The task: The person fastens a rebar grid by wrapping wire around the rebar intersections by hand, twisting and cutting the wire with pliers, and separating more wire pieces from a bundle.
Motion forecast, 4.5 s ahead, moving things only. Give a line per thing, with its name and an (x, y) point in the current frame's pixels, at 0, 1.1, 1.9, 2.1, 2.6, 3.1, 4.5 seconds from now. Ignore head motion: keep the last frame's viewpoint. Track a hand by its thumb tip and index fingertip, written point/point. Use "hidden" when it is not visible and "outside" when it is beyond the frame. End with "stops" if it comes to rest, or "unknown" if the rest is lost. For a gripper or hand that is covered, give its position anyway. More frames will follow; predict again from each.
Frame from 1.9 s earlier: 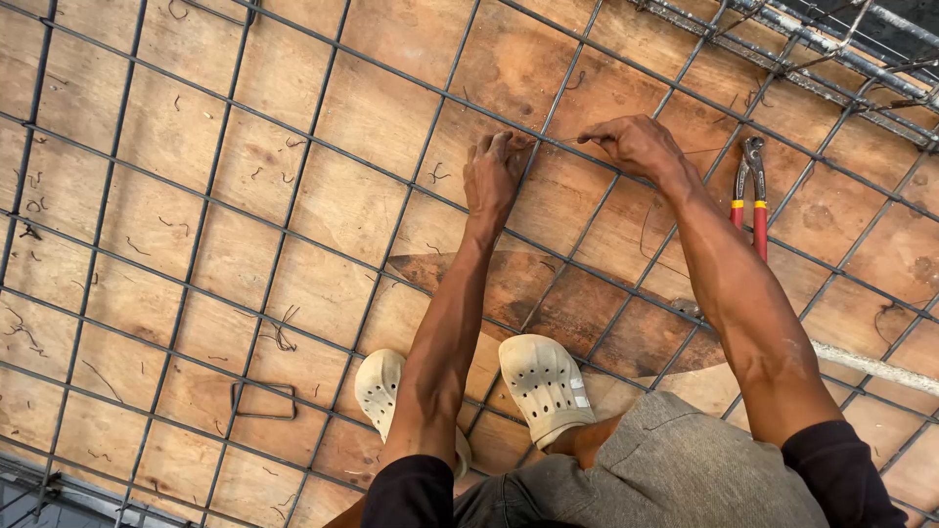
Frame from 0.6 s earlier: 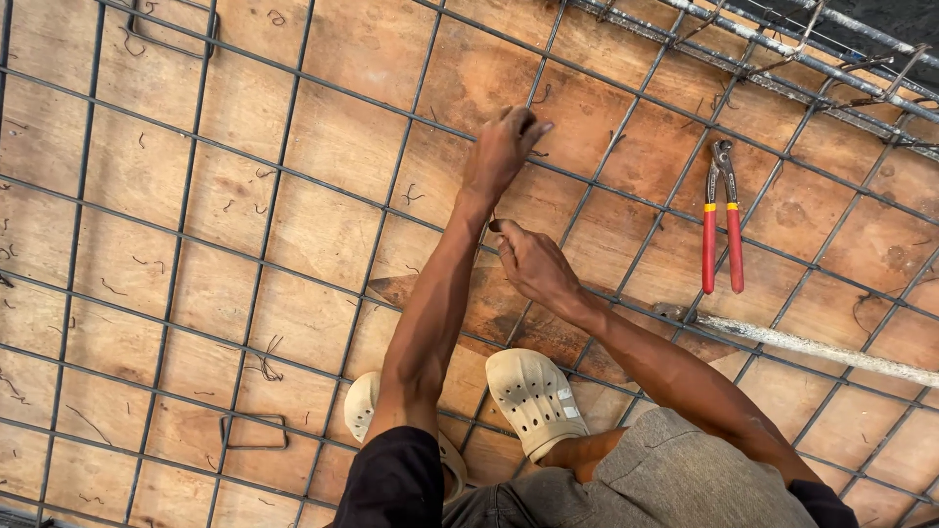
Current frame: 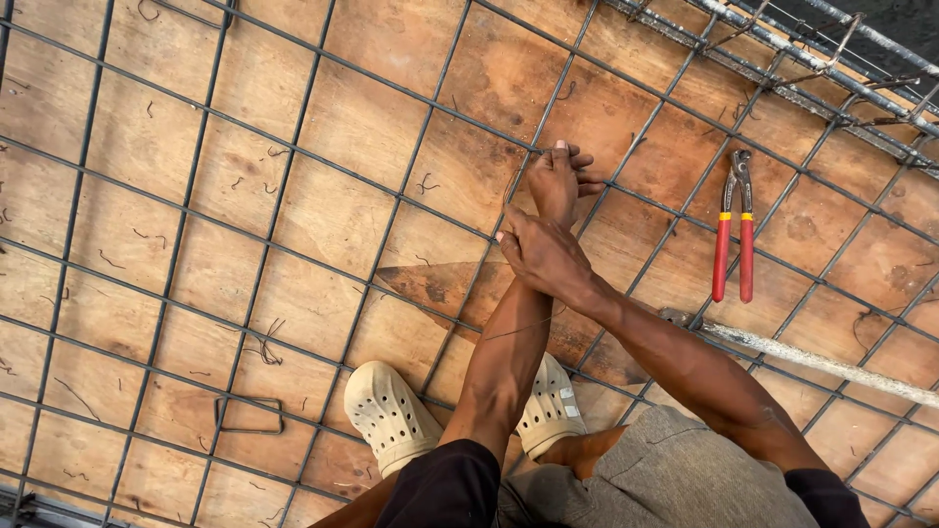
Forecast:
red-handled pliers: (735, 220) (735, 220) (740, 219) (672, 201) (570, 130) (568, 127) (589, 136)
thin tie wire: (511, 208) (607, 262) (603, 233) (596, 232) (593, 208) (611, 220) (596, 164)
left hand: (561, 140)/(577, 150) (523, 159)/(549, 162) (535, 150)/(551, 155) (552, 147)/(562, 158) (546, 149)/(560, 149) (557, 151)/(571, 148) (552, 105)/(566, 120)
right hand: (499, 233)/(507, 220) (664, 323)/(643, 304) (735, 266)/(752, 250) (691, 243)/(699, 222) (578, 144)/(559, 136) (574, 148)/(548, 123) (602, 134)/(606, 102)

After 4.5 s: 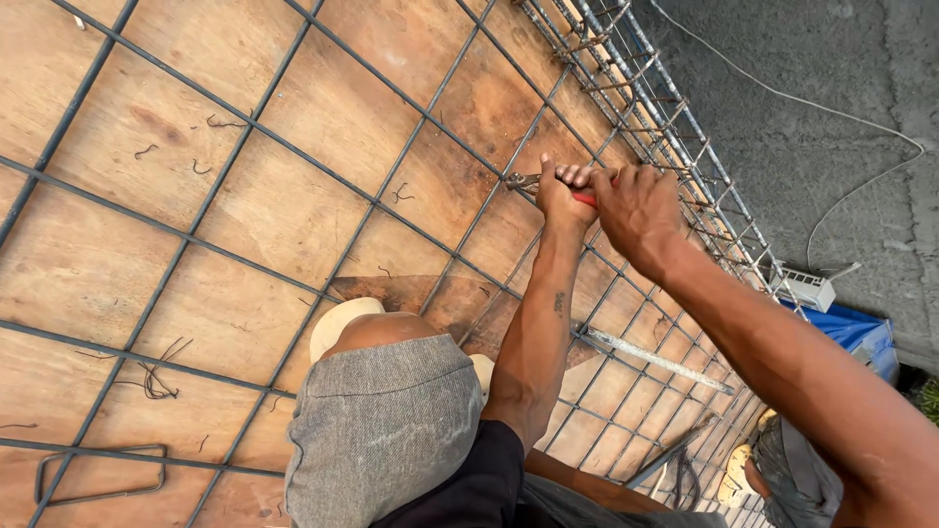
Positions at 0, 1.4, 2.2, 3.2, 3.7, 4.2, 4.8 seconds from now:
red-handled pliers: (572, 189) (572, 185) (582, 213) (562, 299) (639, 294) stops
thin tie wire: (575, 213) hidden (568, 214) (581, 311) (591, 295) (603, 279) (591, 284)
left hand: (540, 153)/(559, 173) (528, 157)/(558, 167) (543, 170)/(567, 184) (608, 283)/(599, 276) (607, 266)/(601, 266) (595, 267)/(604, 270) (590, 274)/(578, 278)
right hand: (615, 201)/(619, 177) (603, 225)/(631, 210) (661, 333)/(676, 337) (594, 319)/(581, 313) (634, 310)/(645, 300) (597, 297)/(583, 286) (595, 306)/(577, 298)

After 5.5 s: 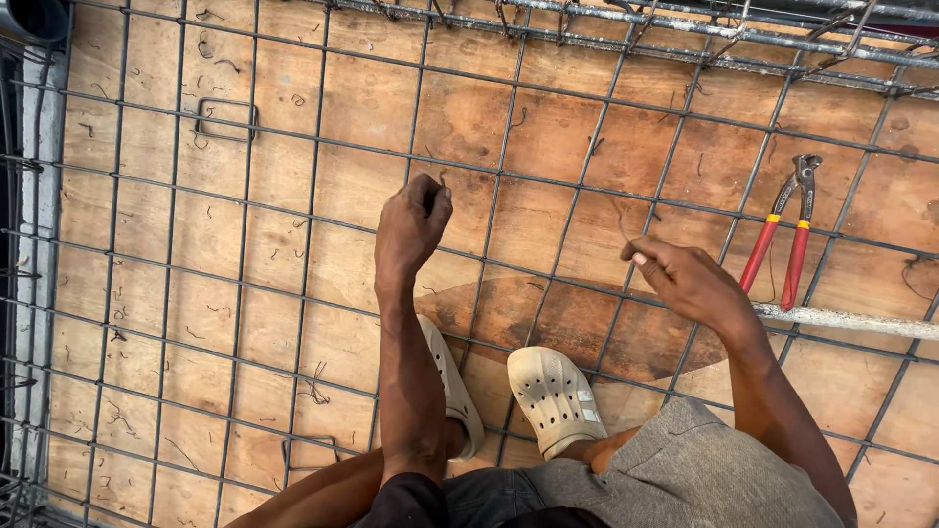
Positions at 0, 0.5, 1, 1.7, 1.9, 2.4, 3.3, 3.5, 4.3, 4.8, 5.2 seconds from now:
thin tie wire: (627, 238) (566, 173) (549, 136) (573, 130) (586, 144) (565, 129) (532, 108) (543, 89) (537, 110) (558, 172) (568, 163)
left hand: (453, 189)/(442, 199) (551, 123)/(531, 133) (507, 117)/(505, 108) (496, 68)/(490, 81) (494, 65)/(487, 75) (498, 49)/(498, 56) (534, 77)/(526, 73) (533, 88)/(528, 59) (531, 103)/(544, 105) (506, 93)/(537, 108) (508, 88)/(533, 77)
right hand: (632, 262)/(623, 259) (572, 189)/(560, 197) (566, 158)/(552, 137) (537, 111)/(525, 98) (543, 116)/(534, 97) (546, 105)/(541, 102) (544, 119)/(541, 122) (549, 99)/(550, 100) (531, 55)/(528, 59) (586, 197)/(569, 206) (737, 254)/(777, 244)

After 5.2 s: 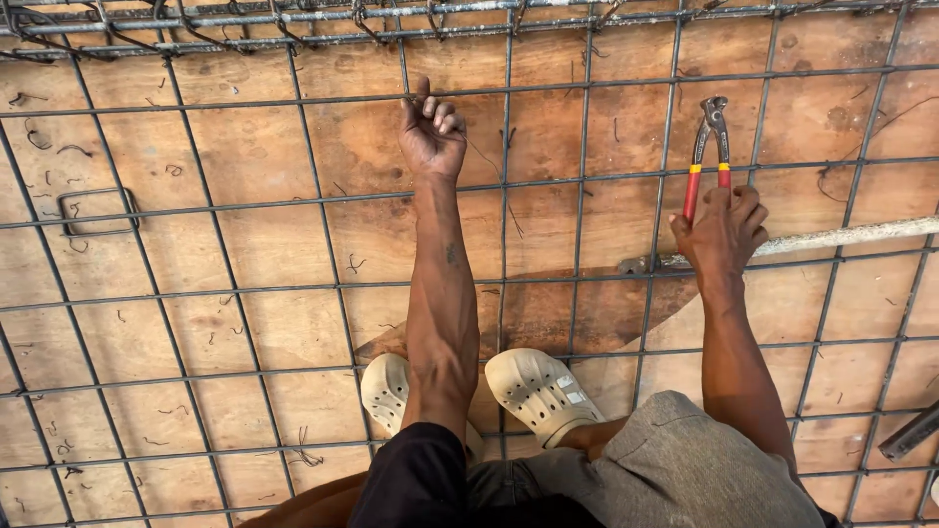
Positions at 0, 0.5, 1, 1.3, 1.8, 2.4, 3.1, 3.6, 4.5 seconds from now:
red-handled pliers: (710, 173) (653, 129) (421, 85) (429, 77) (410, 98) (444, 102) (457, 100) (426, 87) (447, 78)
thin tie wire: (487, 164) (509, 169) (503, 164) (508, 159) (450, 162) hidden hidden hidden hidden
left hand: (400, 99)/(423, 82) (428, 96)/(441, 87) (434, 94)/(444, 88) (436, 95)/(445, 85) (384, 112)/(389, 80) (391, 67)/(416, 79) (417, 74)/(440, 81) (380, 90)/(393, 87) (410, 65)/(423, 63)
right hand: (673, 218)/(707, 200) (657, 190)/(678, 173) (428, 94)/(431, 87) (432, 87)/(449, 79) (415, 135)/(424, 95) (441, 144)/(452, 92) (467, 142)/(485, 120) (446, 126)/(464, 109) (430, 75)/(439, 54)

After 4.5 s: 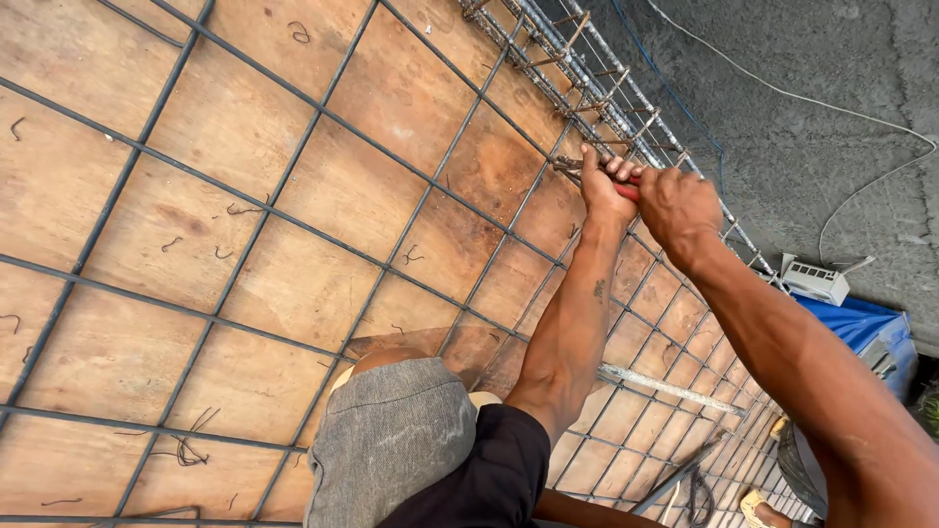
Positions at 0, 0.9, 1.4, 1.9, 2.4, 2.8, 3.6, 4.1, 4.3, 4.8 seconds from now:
red-handled pliers: (610, 180) (611, 190) (620, 198) (710, 256) (685, 307) (649, 320) stops
thin tie wire: hidden hidden hidden (678, 239) (626, 327) (643, 313) (661, 318) (641, 278) (652, 276) (660, 227)
left hand: (581, 145)/(605, 159) (580, 156)/(604, 168) (578, 152)/(595, 152) (698, 198)/(700, 202) (655, 270)/(656, 271) (640, 253)/(642, 253) (678, 322)/(674, 312) (650, 243)/(650, 240) (656, 236)/(659, 235) (608, 230)/(596, 221)
right hand: (648, 190)/(660, 183) (629, 234)/(639, 224) (624, 240)/(642, 227) (697, 307)/(699, 290) (670, 333)/(676, 336) (667, 331)/(686, 320) (653, 318)/(648, 328) (637, 301)/(622, 298) (646, 311)/(635, 296) (676, 240)/(666, 227)

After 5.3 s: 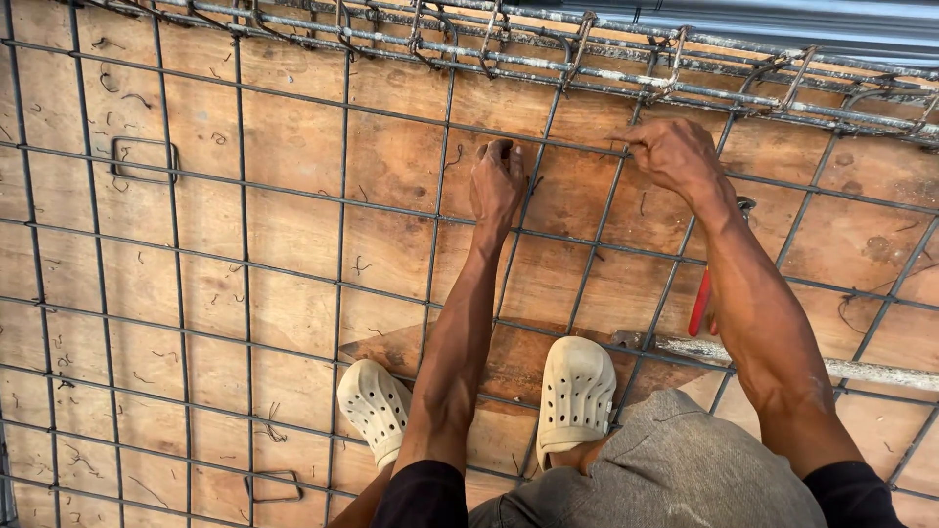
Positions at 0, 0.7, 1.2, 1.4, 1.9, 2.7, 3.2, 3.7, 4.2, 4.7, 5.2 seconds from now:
red-handled pliers: (719, 267) (719, 267) (719, 267) (719, 267) (719, 267) (719, 267) (719, 267) (727, 267) (684, 216) (566, 129) (577, 127)
thin tie wire: (605, 139) (555, 135) (548, 178) (552, 179) (551, 161) (580, 172) (561, 212) (565, 182) (590, 191) (576, 165) (580, 175)
left hand: (515, 147)/(507, 144) (517, 154)/(511, 153) (541, 131)/(534, 129) (546, 171)/(566, 164) (574, 166)/(574, 157) (542, 139)/(543, 164) (540, 137)/(562, 162) (554, 135)/(566, 145) (580, 146)/(589, 160) (574, 147)/(584, 157) (572, 147)/(581, 149)
right hand: (642, 141)/(620, 139) (578, 131)/(578, 135) (551, 208)/(545, 213) (553, 193)/(561, 195) (550, 193)/(542, 169) (605, 179)/(605, 185) (593, 255)/(591, 247) (694, 307)/(747, 272) (672, 257)/(686, 221) (578, 130)/(564, 110) (602, 133)/(563, 105)

